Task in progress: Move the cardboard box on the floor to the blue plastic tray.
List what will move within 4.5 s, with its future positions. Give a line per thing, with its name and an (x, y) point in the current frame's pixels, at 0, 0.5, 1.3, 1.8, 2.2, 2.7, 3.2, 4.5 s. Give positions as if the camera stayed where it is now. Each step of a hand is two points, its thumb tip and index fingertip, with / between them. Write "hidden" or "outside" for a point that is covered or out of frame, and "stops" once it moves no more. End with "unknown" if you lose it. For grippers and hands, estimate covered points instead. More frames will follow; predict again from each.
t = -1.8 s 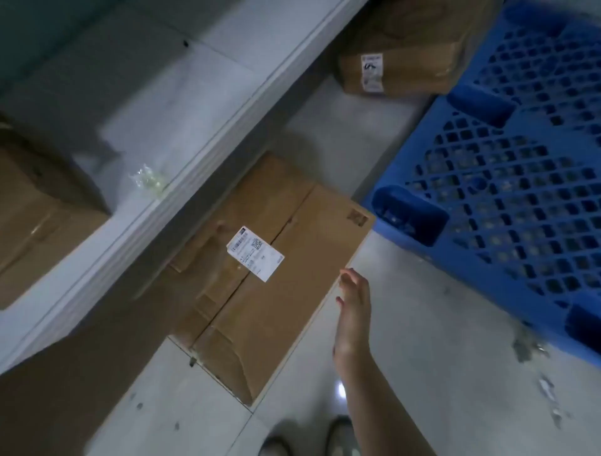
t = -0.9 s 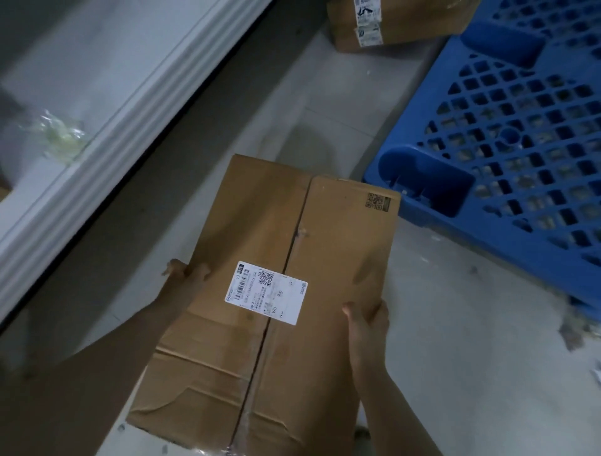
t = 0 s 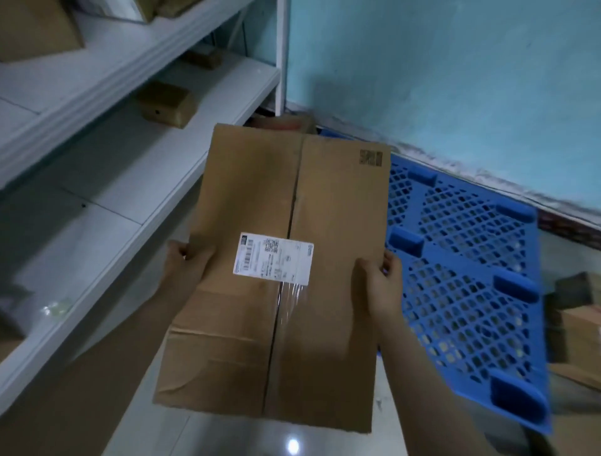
large cardboard box with QR code and white label: (282, 273) (405, 148) (367, 233) (370, 222) stops
induction cooker box with red print: (282, 123) (282, 123) (282, 123) (282, 123) (282, 123) (266, 143) (281, 137) (391, 194)
left hand: (212, 246)/(193, 250) (342, 128)/(318, 119) (340, 221)/(334, 207) (326, 167)/(322, 166) (277, 148)/(277, 146) (268, 176)/(270, 168) (281, 158)/(282, 157) (346, 200)/(328, 190)
right hand: (366, 259)/(379, 248) (483, 162)/(497, 159) (411, 251)/(416, 247) (393, 194)/(404, 193) (317, 161)/(331, 169) (280, 162)/(294, 179) (299, 151)/(309, 159) (444, 262)/(444, 253)

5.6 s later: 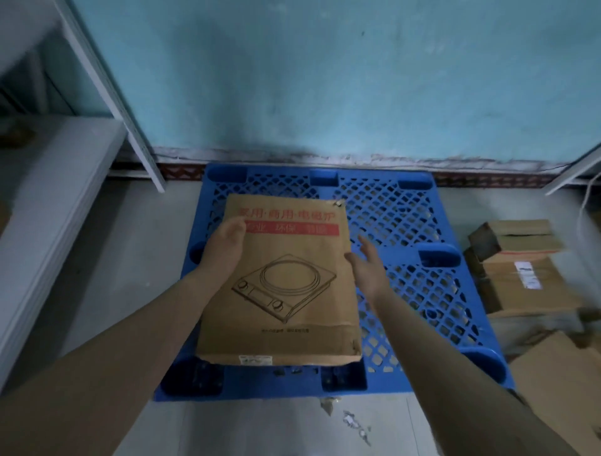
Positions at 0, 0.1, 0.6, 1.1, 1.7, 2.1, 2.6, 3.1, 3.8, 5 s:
long cardboard box with white and yellow label: (563, 386) (563, 386) (563, 386) (563, 386) (563, 386) (563, 386) outside outside outside (400, 286)
left hand: (241, 220)/(254, 223) (254, 166)/(265, 173) unknown
right hand: (346, 250)/(357, 234) (366, 212)/(375, 196) unknown

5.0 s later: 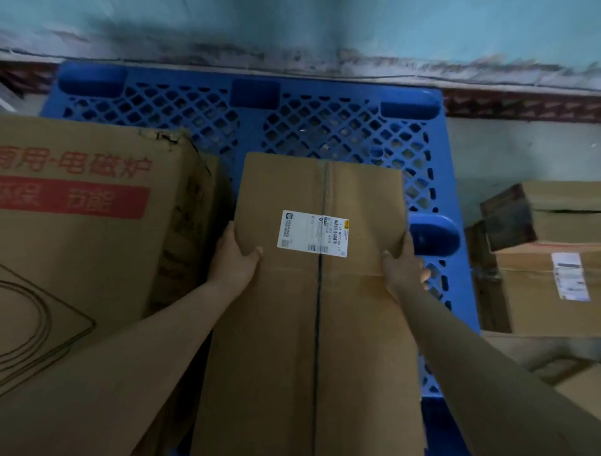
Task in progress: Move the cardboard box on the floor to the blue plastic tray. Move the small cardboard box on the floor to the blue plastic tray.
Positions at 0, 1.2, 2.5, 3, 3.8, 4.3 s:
long cardboard box with white and yellow label: (319, 306) (310, 186) stops
flat Huawei cardboard box: (578, 386) (578, 386) (578, 386) (578, 386) outside outside

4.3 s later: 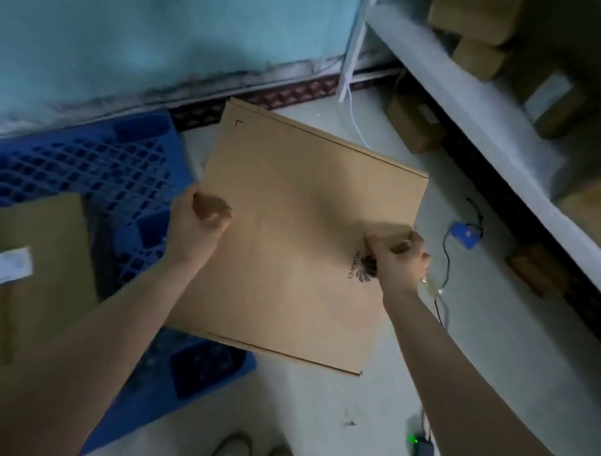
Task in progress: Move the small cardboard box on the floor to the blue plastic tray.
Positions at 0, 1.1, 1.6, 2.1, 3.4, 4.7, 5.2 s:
flat Huawei cardboard box: (296, 235) outside outside outside stops
small cardboard box with torn label remains: (379, 270) (379, 270) (379, 270) (379, 270) (379, 270) (374, 269) (305, 191)
left hand: (232, 207)/(216, 188) outside outside outside unknown
right hand: (368, 231)/(406, 232) (22, 276)/(75, 262) (35, 298)/(76, 274) outside unknown

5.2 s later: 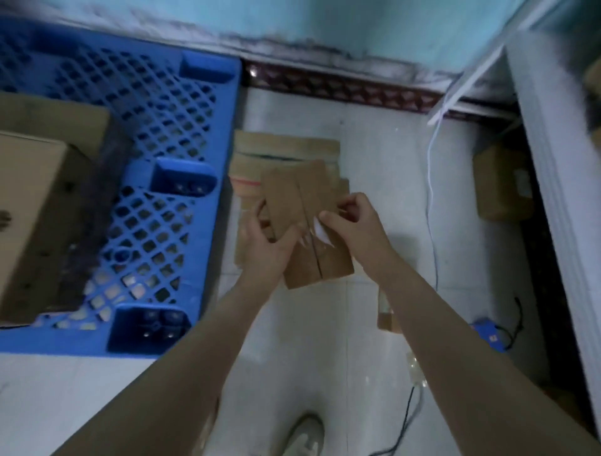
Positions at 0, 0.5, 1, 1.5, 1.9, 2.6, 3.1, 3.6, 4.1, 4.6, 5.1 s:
small cardboard box with torn label remains: (306, 224) outside outside outside outside outside stops
small cardboard box with white and yellow label: (389, 312) (389, 312) (389, 312) (389, 312) (389, 312) (389, 312) (389, 312) (389, 312) (389, 312) (411, 285) (361, 138)
left hand: (301, 221)/(263, 197) outside outside outside outside outside unknown
right hand: (319, 216)/(333, 208) outside outside outside outside outside unknown

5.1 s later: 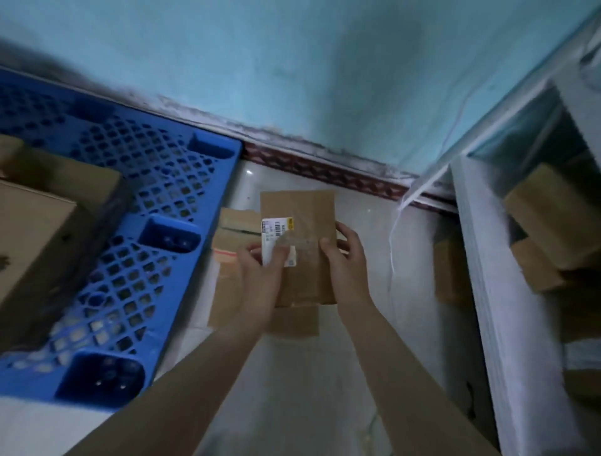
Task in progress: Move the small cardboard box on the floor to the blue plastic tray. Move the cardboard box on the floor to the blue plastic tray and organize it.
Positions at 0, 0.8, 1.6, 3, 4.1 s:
small cardboard box with white and yellow label: (299, 247) (48, 148) (68, 183) outside hidden
Chando cardboard box: (235, 301) (235, 301) (235, 301) (235, 301) (263, 294)
left hand: (284, 238)/(263, 240) (3, 148)/outside (32, 169)/(23, 178) (97, 105)/(122, 105) (229, 282)/(210, 276)
right hand: (323, 237)/(329, 220) (31, 123)/(40, 114) (68, 162)/(67, 156) (248, 147)/(248, 138) (306, 288)/(320, 292)

